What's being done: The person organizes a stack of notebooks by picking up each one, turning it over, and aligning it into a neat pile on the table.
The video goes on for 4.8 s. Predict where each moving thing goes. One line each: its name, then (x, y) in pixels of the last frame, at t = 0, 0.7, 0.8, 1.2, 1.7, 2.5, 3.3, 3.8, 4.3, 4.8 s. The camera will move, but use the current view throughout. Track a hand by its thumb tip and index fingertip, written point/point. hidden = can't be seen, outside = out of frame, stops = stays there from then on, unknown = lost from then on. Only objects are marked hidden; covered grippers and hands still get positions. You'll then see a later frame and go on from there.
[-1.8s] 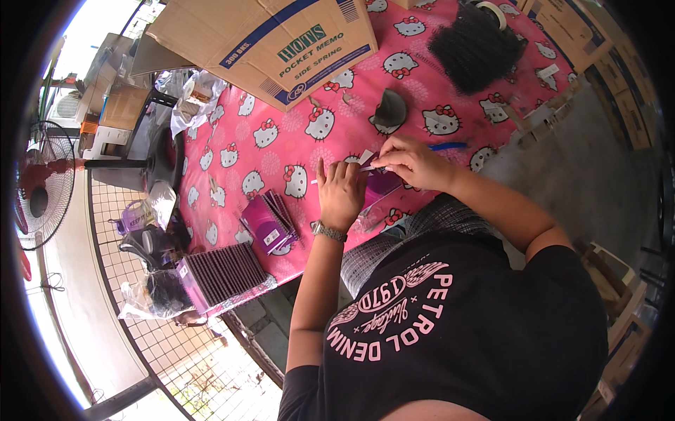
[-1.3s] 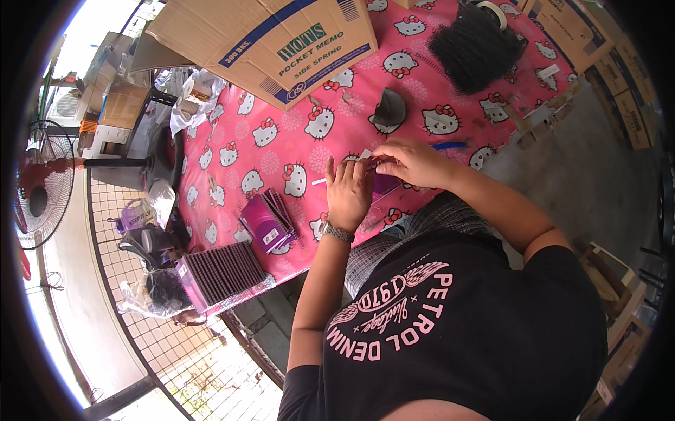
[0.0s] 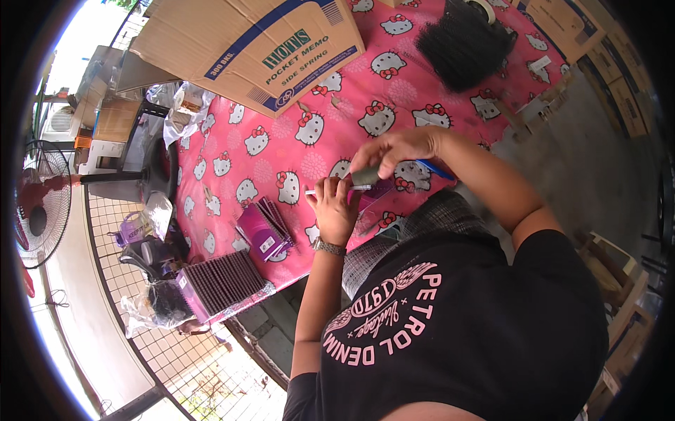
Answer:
purple pocket notebook: (359, 196) (356, 195) (356, 196) (355, 196) (356, 184) (350, 180) (255, 231) stops
dark gray stone: (366, 175) (360, 167) (354, 173) (347, 171) (386, 111) (380, 109) stops
blue-handled pliers: (432, 168) (432, 168) (432, 168) (432, 168) (432, 168) (340, 217) (402, 151) (421, 145) stops
left hand: (359, 191)/(348, 180) (344, 195)/(336, 184) (344, 194)/(336, 183) (342, 192)/(334, 181) (330, 186)/(327, 180) (333, 192)/(327, 190) (250, 244)/(244, 242) (368, 203)/(365, 189) (352, 189)/(350, 177) (357, 185)/(350, 177)
right hand: (381, 176)/(359, 169) (371, 181)/(355, 173) (367, 178)/(352, 172) (367, 180)/(351, 171) (383, 126)/(380, 94) (359, 217)/(342, 192) (403, 154)/(400, 135) (410, 66)/(409, 61) (383, 176)/(371, 169) (377, 174)/(370, 169)

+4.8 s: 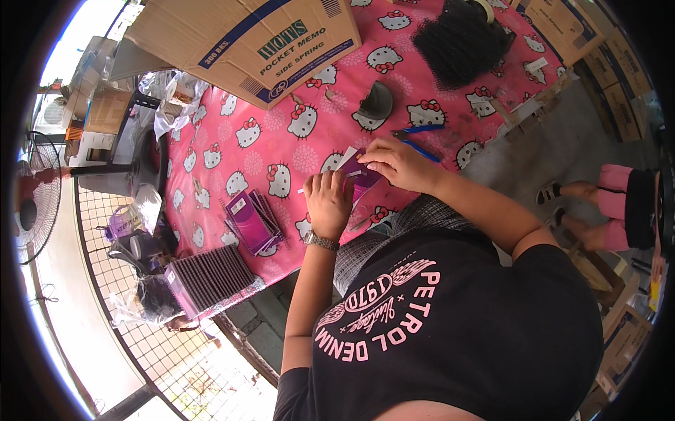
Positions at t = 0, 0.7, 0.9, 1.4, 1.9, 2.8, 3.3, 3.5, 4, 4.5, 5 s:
purple pocket notebook: (356, 178) (358, 175) (360, 175) (360, 177) (361, 173) (354, 184) (348, 187) (343, 189) (346, 178) (338, 172) (339, 168)
dark gray stone: (376, 102) (376, 102) (376, 102) (376, 102) (373, 106) (355, 161) (348, 156) (339, 159) (382, 107) stops
blue-handled pliers: (417, 139) (417, 139) (417, 139) (417, 139) (417, 139) (417, 139) (417, 139) (417, 139) (417, 139) (341, 196) (333, 200)
left hand: (350, 179)/(342, 171) (355, 179)/(350, 164) (359, 180)/(353, 164) (359, 177)/(352, 163) (355, 177)/(346, 167) (353, 186)/(336, 171) (337, 187)/(327, 175) (326, 186)/(319, 177) (317, 182)/(313, 175) (313, 183)/(308, 178) (315, 189)/(314, 183)
right hand: (371, 168)/(363, 163) (371, 178)/(364, 168) (370, 176)/(359, 158) (365, 174)/(359, 161) (366, 118)/(367, 97) (361, 173)/(349, 169) (349, 173)/(340, 164) (341, 173)/(333, 164) (378, 121)/(381, 87) (361, 206)/(348, 173) (343, 212)/(333, 191)

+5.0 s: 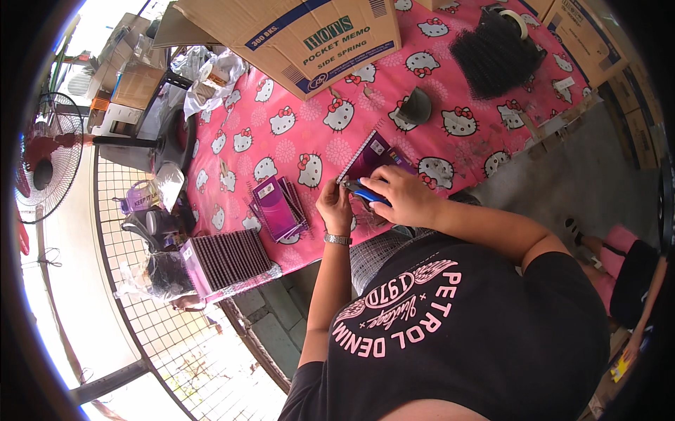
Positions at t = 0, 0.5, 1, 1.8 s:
purple pocket notebook: (370, 164) (277, 208) stops
purple pocket notebook: hidden (383, 179) (389, 173) (405, 185)
blue-handled pliers: (366, 193) (445, 152) stops
left hand: (344, 182)/(343, 177) (262, 186)/(261, 180) (391, 192)/(380, 171) (397, 190)/(396, 183)
right hand: (372, 207)/(364, 185) (449, 160)/(445, 132) (475, 62)/(479, 51) (468, 59)/(464, 44)

